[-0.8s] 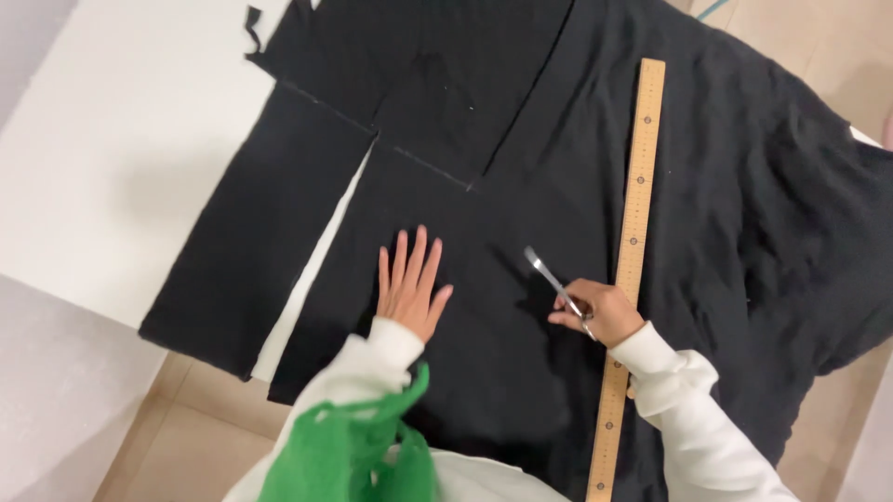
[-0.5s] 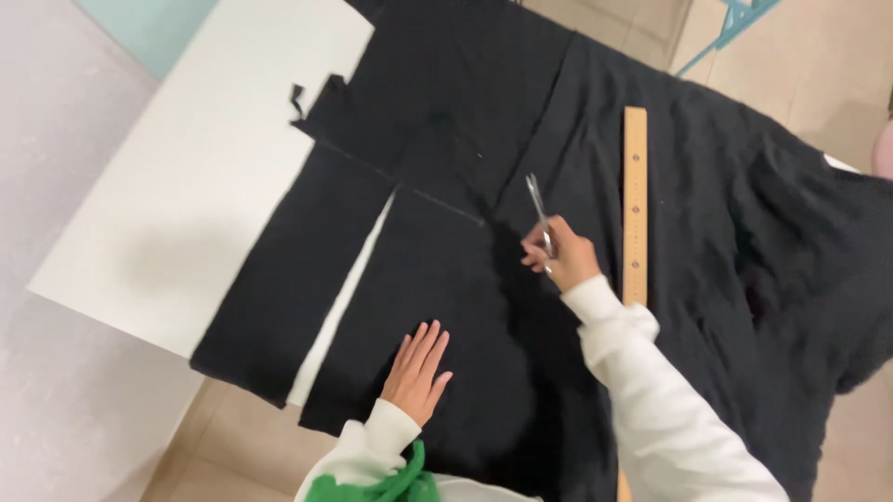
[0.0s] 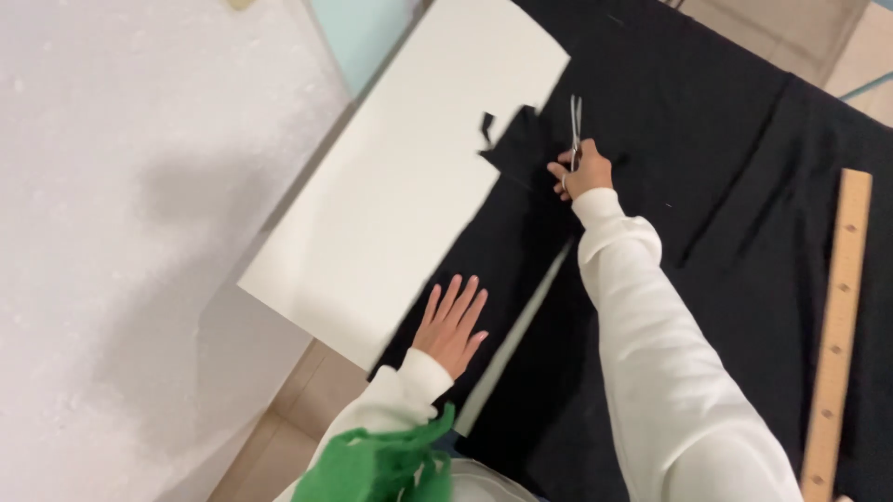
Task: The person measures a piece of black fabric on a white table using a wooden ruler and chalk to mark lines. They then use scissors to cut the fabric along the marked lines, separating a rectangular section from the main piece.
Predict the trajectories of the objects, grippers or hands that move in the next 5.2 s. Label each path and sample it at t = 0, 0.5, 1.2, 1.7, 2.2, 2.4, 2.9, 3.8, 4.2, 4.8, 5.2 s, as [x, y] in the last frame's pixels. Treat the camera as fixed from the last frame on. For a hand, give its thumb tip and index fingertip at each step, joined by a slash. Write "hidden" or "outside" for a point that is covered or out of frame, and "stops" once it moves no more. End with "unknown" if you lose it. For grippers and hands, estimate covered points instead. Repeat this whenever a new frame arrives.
metal scissors: [575, 139] [775, 309] [736, 438] [696, 409] [651, 373] stops
small black fabric scrap: [519, 144] [770, 251] [788, 402] stops
rectangular black fabric strip: [491, 282] [491, 282] [491, 282] [453, 321] [455, 292] [461, 304] [458, 310] [478, 235] [491, 180] [495, 195] [492, 186]
left hand: [488, 334]/[485, 292] [493, 321]/[496, 280] [391, 372]/[344, 341] [380, 384]/[377, 366] [379, 391]/[379, 384] [377, 396]/[367, 373] [384, 415]/[372, 392] [378, 338]/[390, 314] [409, 313]/[408, 290] [415, 363]/[419, 344] [414, 372]/[418, 367]
right hand: [547, 166]/[564, 159] [797, 279]/[819, 281] [704, 429]/[746, 428] [685, 416]/[711, 397] [595, 299]/[610, 281] [548, 227]/[555, 207] [514, 209]/[524, 190] unknown

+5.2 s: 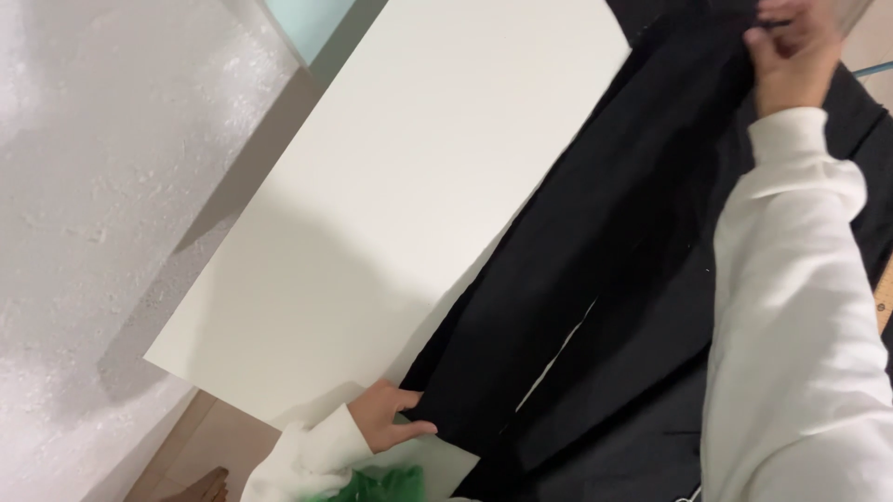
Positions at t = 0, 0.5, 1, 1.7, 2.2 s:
rectangular black fabric strip: [583, 234] [565, 251] [558, 252] [547, 272] [513, 334]
left hand: [434, 426]/[435, 415] [432, 429]/[414, 415] [432, 425]/[411, 435] [429, 434]/[418, 404] [414, 437]/[401, 391]
right hand: [742, 47]/[761, 20] [684, 48]/[705, 29] [678, 37]/[693, 25] [712, 146]/[747, 114] [568, 441]/[567, 415]

